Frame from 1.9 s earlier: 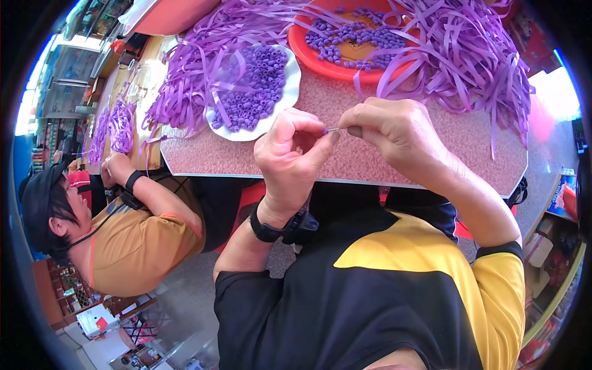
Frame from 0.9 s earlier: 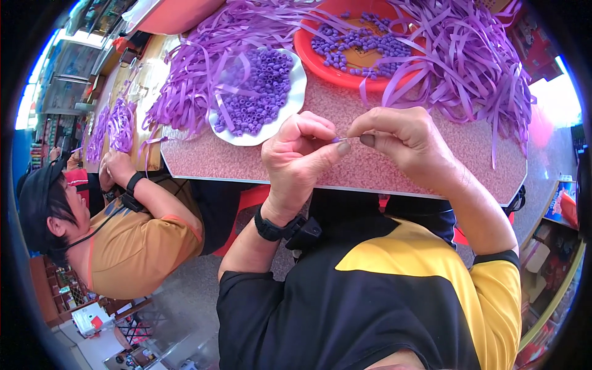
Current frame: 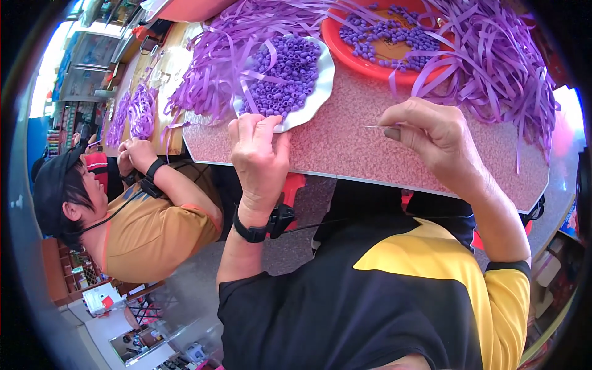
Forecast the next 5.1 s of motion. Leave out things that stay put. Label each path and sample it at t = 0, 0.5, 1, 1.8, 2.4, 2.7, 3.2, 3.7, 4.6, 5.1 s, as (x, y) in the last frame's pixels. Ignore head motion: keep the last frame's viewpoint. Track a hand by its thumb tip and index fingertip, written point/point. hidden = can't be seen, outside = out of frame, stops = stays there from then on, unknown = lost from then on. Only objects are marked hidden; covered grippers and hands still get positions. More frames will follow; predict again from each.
thin metal needle: (376, 127) (376, 132) (377, 131) (368, 116) (411, 86) (433, 71) (490, 46) hidden hidden hidden
purple barrel bead: hidden hidden hidden (345, 111) (408, 94) hidden hidden hidden hidden hidden
purple ribbon strip: hidden hidden hidden hidden hidden (430, 92) (461, 90) (466, 126) (431, 88) (408, 112)
left hand: (285, 134)/(280, 117) (295, 131)/(284, 113) (308, 128)/(300, 108) (336, 115)/(345, 100) (387, 117)/(391, 105) (399, 110)/(401, 98) (437, 106)/(433, 100) (424, 128)/(427, 129) (199, 139)/(214, 143) (309, 93)/(324, 77)
right hand: (393, 132)/(388, 122) (396, 134)/(392, 127) (403, 134)/(392, 126) (400, 123)/(384, 112) (421, 105)/(403, 92) (457, 89)/(443, 72) (500, 68)/(492, 52) (461, 86)/(450, 78) (527, 65)/(522, 55) (489, 69)/(484, 56)

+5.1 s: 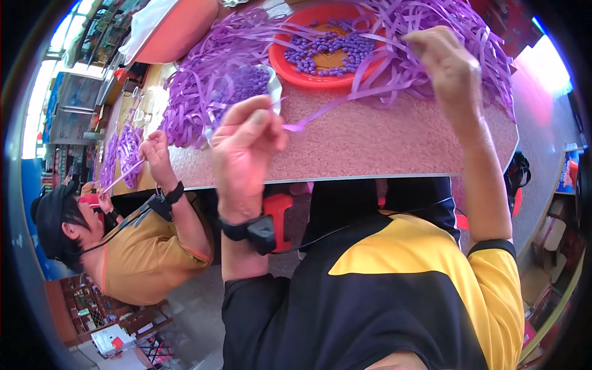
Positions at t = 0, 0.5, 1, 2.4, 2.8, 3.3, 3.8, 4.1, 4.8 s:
thin metal needle: hidden (356, 93) (355, 95) (352, 105) (360, 106) hidden hidden hidden (450, 40)
purple ribbon strip: (331, 105) (372, 103) (373, 104) (365, 105) (356, 107) (369, 104) (316, 76) (299, 109) hidden
left hand: (252, 111)/(264, 95) (337, 98)/(344, 95) (336, 101)/(345, 97) (333, 109)/(334, 107) (341, 111)/(341, 108) (360, 109)/(357, 101) (280, 98)/(280, 100) (264, 50)/(271, 54) (209, 20)/(206, 17)
right hand: (420, 47)/(411, 36) (381, 94)/(370, 87) (383, 96)/(370, 88) (384, 98)/(373, 88) (375, 105)/(369, 95) (385, 101)/(377, 97) (437, 43)/(429, 34) (428, 68)/(420, 65) (457, 49)/(440, 42)

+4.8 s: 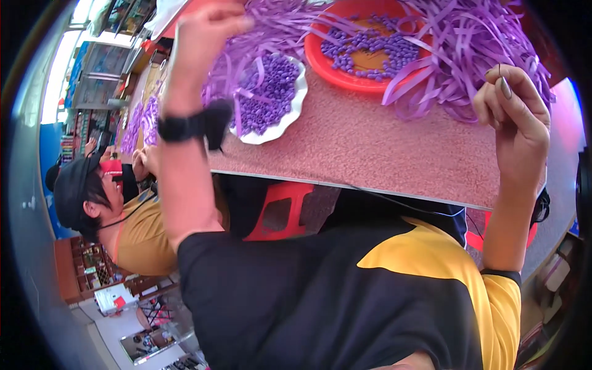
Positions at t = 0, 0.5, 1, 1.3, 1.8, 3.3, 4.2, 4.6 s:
thin metal needle: (500, 70) (473, 77) (474, 78) (430, 98) (349, 140) (346, 122) (348, 125) (348, 127)
small purple bead: hidden hidden hidden hidden (287, 139) hidden (332, 129) (331, 131)
left hand: (233, 8)/(231, 3) (249, 147)/(250, 138) (282, 144)/(275, 128) (282, 144)/(275, 132) (292, 144)/(284, 137) (334, 135)/(330, 124) (338, 136)/(328, 123) (344, 140)/(331, 127)
right hand: (505, 82)/(488, 69) (479, 87)/(464, 78) (479, 87)/(466, 80) (467, 87)/(455, 81) (374, 141)/(363, 134) (361, 127)/(352, 119) (365, 124)/(355, 114) (361, 131)/(350, 119)

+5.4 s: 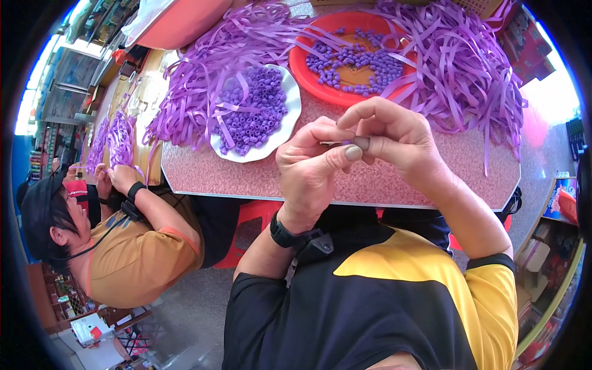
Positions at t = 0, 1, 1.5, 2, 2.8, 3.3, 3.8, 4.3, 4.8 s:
thin metal needle: (333, 142) hidden hidden hidden (355, 115) (357, 125) (358, 124) hidden hidden
purple barrel bead: hidden hidden hidden hidden (334, 117) (344, 128) (343, 123) hidden hidden
left hand: (353, 150)/(351, 139) (276, 152)/(271, 141) (277, 153)/(268, 140) (269, 133)/(265, 125) (318, 113)/(330, 103) (340, 133)/(337, 120) (334, 125)/(335, 115) (382, 130)/(380, 119) (380, 130)/(384, 112)
right hand: (356, 144)/(347, 128) (402, 99)/(397, 94) (401, 94)/(396, 87) (393, 102)/(388, 94) (388, 120)/(375, 109) (390, 127)/(377, 115) (391, 126)/(377, 115) (438, 72)/(427, 52) (446, 59)/(433, 44)

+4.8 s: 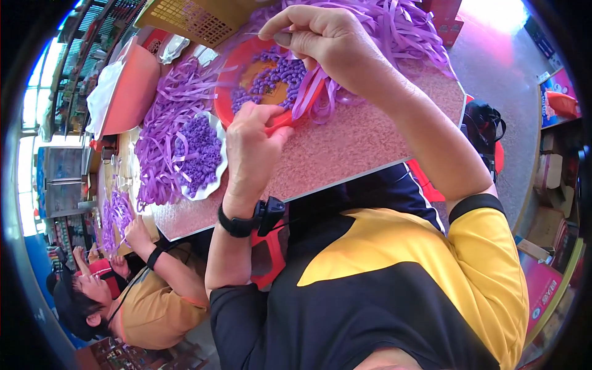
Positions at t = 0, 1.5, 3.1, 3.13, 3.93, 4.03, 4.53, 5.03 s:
purple ribbon strip: (306, 92) (260, 106) (279, 120) (279, 120) (275, 122) (276, 122) (273, 126) (269, 123)
left hand: (287, 129)/(280, 112) (242, 118)/(248, 113) (246, 118)/(251, 110) (246, 119)/(252, 110) (251, 124)/(259, 115) (252, 124)/(258, 115) (257, 125)/(261, 121) (256, 127)/(258, 126)
right hand: (283, 39)/(266, 36) (268, 72)/(249, 74) (280, 93)/(264, 89) (280, 93)/(265, 90) (280, 102)/(267, 98) (280, 103)/(268, 98) (291, 101)/(275, 97) (287, 104)/(279, 101)

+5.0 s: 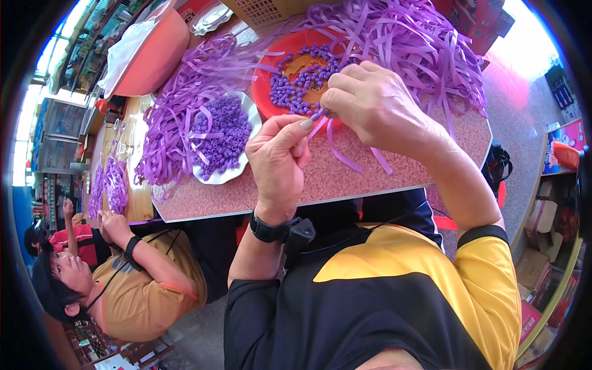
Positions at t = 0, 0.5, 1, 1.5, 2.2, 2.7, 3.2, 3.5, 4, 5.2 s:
purple ribbon strip: (318, 120) (322, 110) (355, 82) (358, 97) (362, 97) (373, 85) (377, 55) (295, 30) (236, 38) hidden
left hand: (303, 121)/(304, 120) (318, 122)/(312, 115) (333, 96)/(330, 94) (346, 92)/(344, 92) (361, 89)/(357, 95) (370, 93)/(364, 94) (378, 76)/(377, 84) (167, 14)/(184, 14) (106, 59)/(112, 59) (219, 179)/(215, 174)
right hand: (341, 106)/(336, 101) (348, 101)/(343, 97) (396, 46)/(387, 34) (356, 82)/(350, 78) (361, 81)/(353, 74) (382, 89)/(380, 86) (388, 36)/(370, 40) (377, 46)/(370, 61) (372, 42)/(367, 54) (369, 92)/(363, 91)

